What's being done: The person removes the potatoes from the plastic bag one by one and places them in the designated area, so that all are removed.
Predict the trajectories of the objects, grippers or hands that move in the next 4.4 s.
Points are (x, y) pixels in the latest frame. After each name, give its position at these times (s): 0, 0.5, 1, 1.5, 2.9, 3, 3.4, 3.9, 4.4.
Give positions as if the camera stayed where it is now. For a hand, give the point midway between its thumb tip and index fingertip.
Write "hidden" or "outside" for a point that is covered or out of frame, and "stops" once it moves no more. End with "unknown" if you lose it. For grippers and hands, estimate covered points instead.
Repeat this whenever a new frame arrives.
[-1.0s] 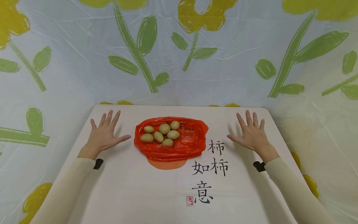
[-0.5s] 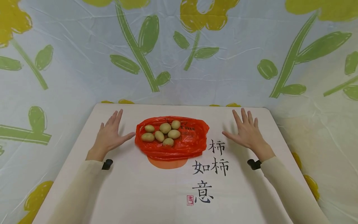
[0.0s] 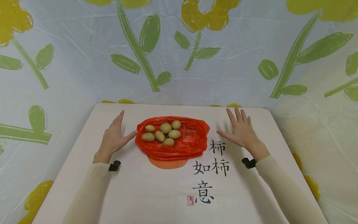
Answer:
left hand: (130, 121) (132, 124) (135, 126) (141, 130) (148, 134) stops
right hand: (225, 120) (215, 116) (203, 111) (191, 113) (167, 116) (166, 118) (169, 123) (173, 124) (176, 124)

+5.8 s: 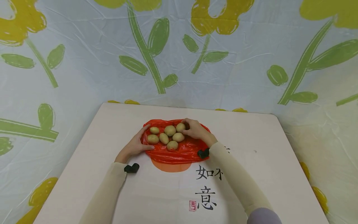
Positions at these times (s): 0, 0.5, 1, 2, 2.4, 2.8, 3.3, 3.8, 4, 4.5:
small yellow potato: (181, 128) (181, 127) (183, 126) (206, 125) (216, 126) (223, 130) (224, 133) (225, 134) (225, 135) (224, 137)
right hand: (182, 127) (182, 127) (184, 127) (208, 125) (218, 127) (225, 130) (226, 133) (227, 135) stops

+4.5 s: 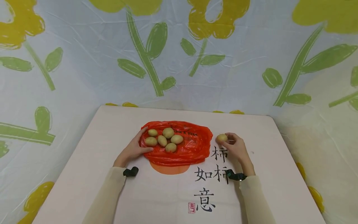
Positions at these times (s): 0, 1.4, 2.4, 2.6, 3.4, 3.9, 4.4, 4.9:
right hand: (225, 138) (225, 134) (202, 114) (194, 113) (176, 124) (175, 129) (177, 134) (177, 137)

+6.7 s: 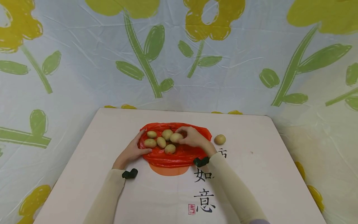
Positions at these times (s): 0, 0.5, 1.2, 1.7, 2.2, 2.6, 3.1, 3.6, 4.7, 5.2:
small yellow potato: (176, 138) (179, 133) (186, 128) (195, 123) (207, 122) (213, 125) (222, 131) (230, 135) (232, 140) (232, 141)
right hand: (178, 138) (180, 134) (187, 129) (196, 124) (208, 122) (214, 125) (224, 131) (231, 135) (235, 141) (234, 141)

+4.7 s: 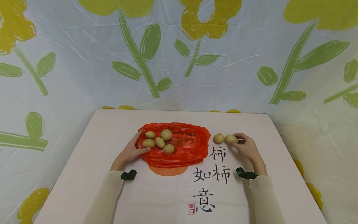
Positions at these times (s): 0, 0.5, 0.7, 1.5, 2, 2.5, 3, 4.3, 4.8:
right hand: (233, 140) (233, 140) (233, 140) (235, 136) (226, 127) (204, 123) (188, 124) (166, 129) (166, 132)

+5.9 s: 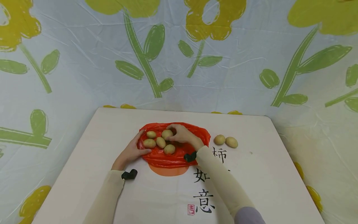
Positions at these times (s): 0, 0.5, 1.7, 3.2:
small yellow potato: (167, 134) (168, 134) (177, 127) (222, 135)
right hand: (166, 135) (167, 134) (177, 128) (224, 135)

